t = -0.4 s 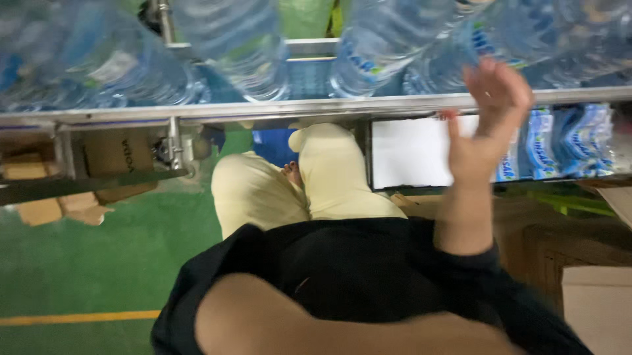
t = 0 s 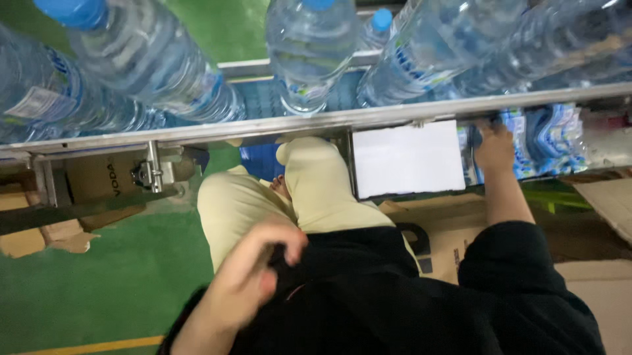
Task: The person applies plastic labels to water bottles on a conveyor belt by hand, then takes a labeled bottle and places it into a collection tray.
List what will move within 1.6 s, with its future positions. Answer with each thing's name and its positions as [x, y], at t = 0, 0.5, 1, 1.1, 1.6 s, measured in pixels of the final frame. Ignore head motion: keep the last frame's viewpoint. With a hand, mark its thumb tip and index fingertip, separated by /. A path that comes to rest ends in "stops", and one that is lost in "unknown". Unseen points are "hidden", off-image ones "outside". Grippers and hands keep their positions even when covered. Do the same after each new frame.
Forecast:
blue plastic bottle label: hidden [508, 152] [335, 237] [320, 227] [296, 210]
left hand: [270, 276]/[301, 244] [262, 235]/[240, 227] [347, 250]/[352, 235] [328, 226]/[332, 215] [296, 212]/[299, 176]
right hand: [485, 145]/[476, 120] [511, 148]/[512, 144] [330, 224]/[323, 216] [328, 226]/[328, 196] [318, 213]/[320, 202]

